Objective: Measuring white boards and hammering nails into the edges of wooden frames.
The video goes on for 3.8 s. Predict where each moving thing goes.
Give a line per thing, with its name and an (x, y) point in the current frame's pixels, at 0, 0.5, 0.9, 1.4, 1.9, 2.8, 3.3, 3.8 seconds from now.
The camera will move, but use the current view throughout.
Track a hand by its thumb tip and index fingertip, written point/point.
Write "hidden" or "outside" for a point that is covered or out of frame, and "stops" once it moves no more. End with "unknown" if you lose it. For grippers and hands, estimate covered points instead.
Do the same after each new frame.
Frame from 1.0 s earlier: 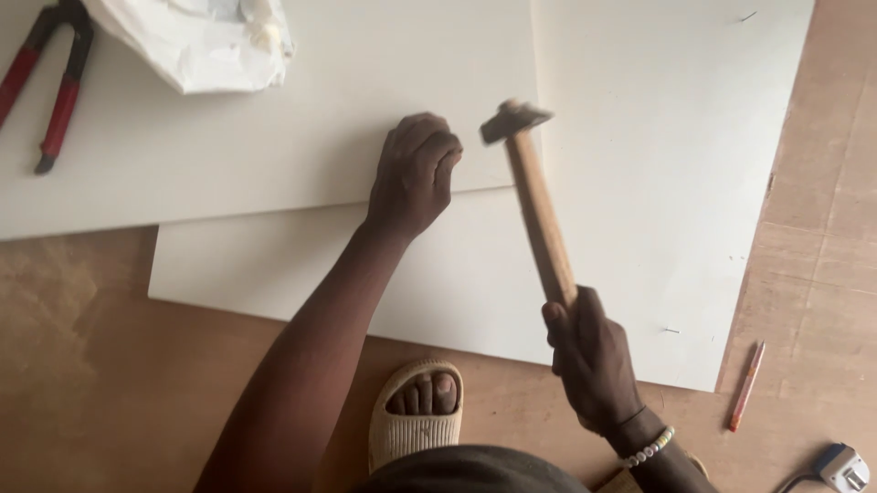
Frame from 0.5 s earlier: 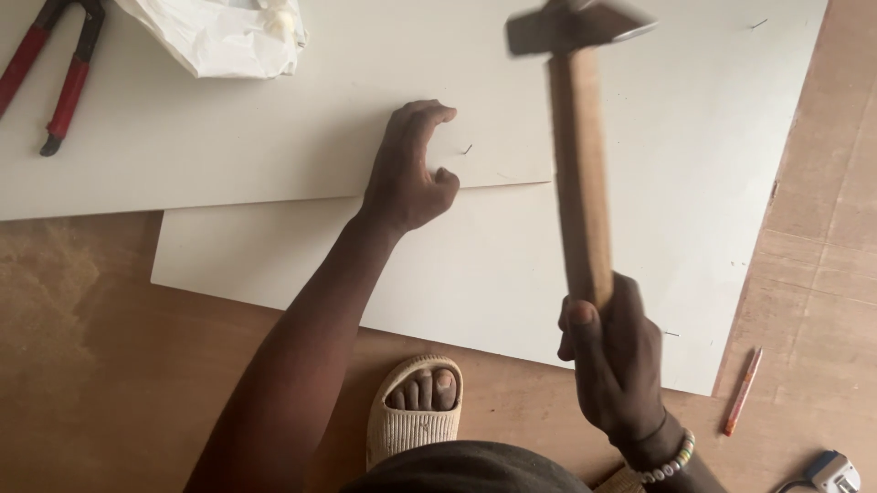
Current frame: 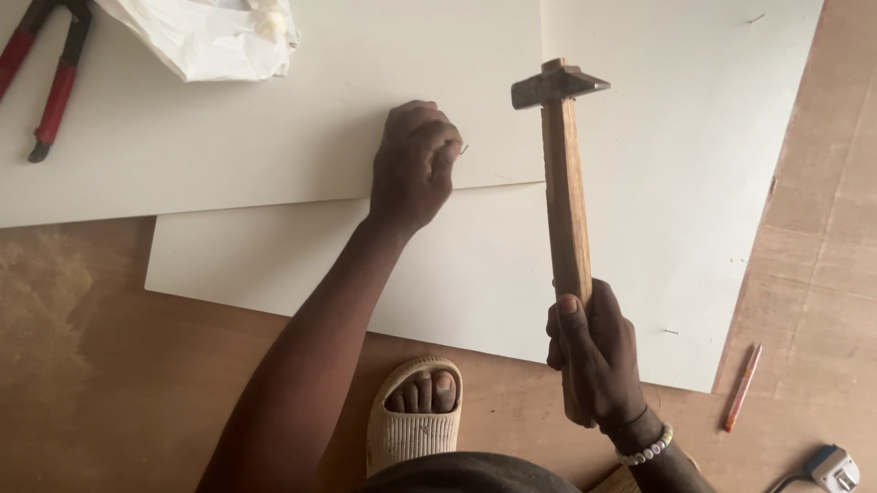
hammer with wooden handle: (567, 226) (561, 232) (557, 229) (556, 230) (545, 233) (540, 228) (550, 214) (575, 203)
left hand: (454, 146)/(456, 149) (462, 134)/(465, 133) (464, 135)/(473, 130) (461, 138)/(472, 137) (461, 141)/(472, 132) (459, 140)/(454, 101) (430, 162)/(458, 99) (435, 164)/(462, 104)
right hand: (569, 296)/(556, 303) (564, 297)/(552, 304) (559, 297)/(551, 301) (556, 299)/(549, 300) (547, 299)/(549, 307) (552, 301)/(569, 307) (557, 308)/(575, 309) (563, 310)/(582, 300)

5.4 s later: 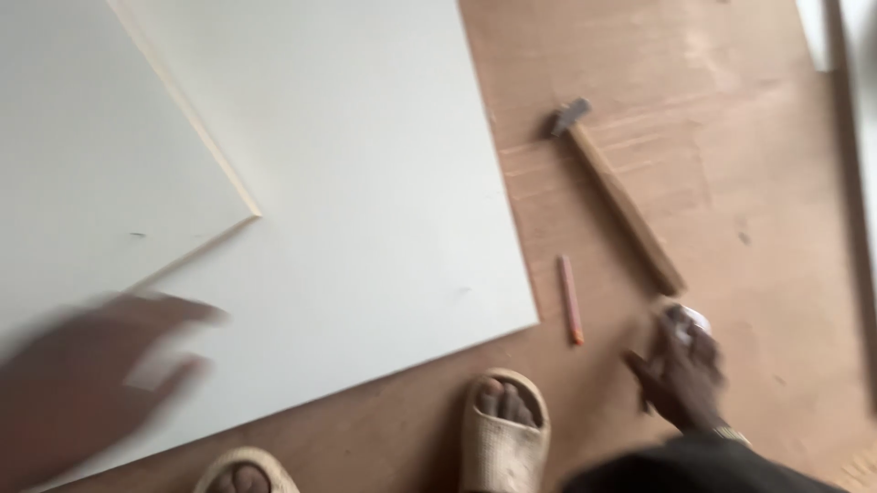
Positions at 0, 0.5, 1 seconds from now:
left hand: (209, 386)/(224, 337) (443, 423)/(438, 374) (495, 409)/(500, 329)

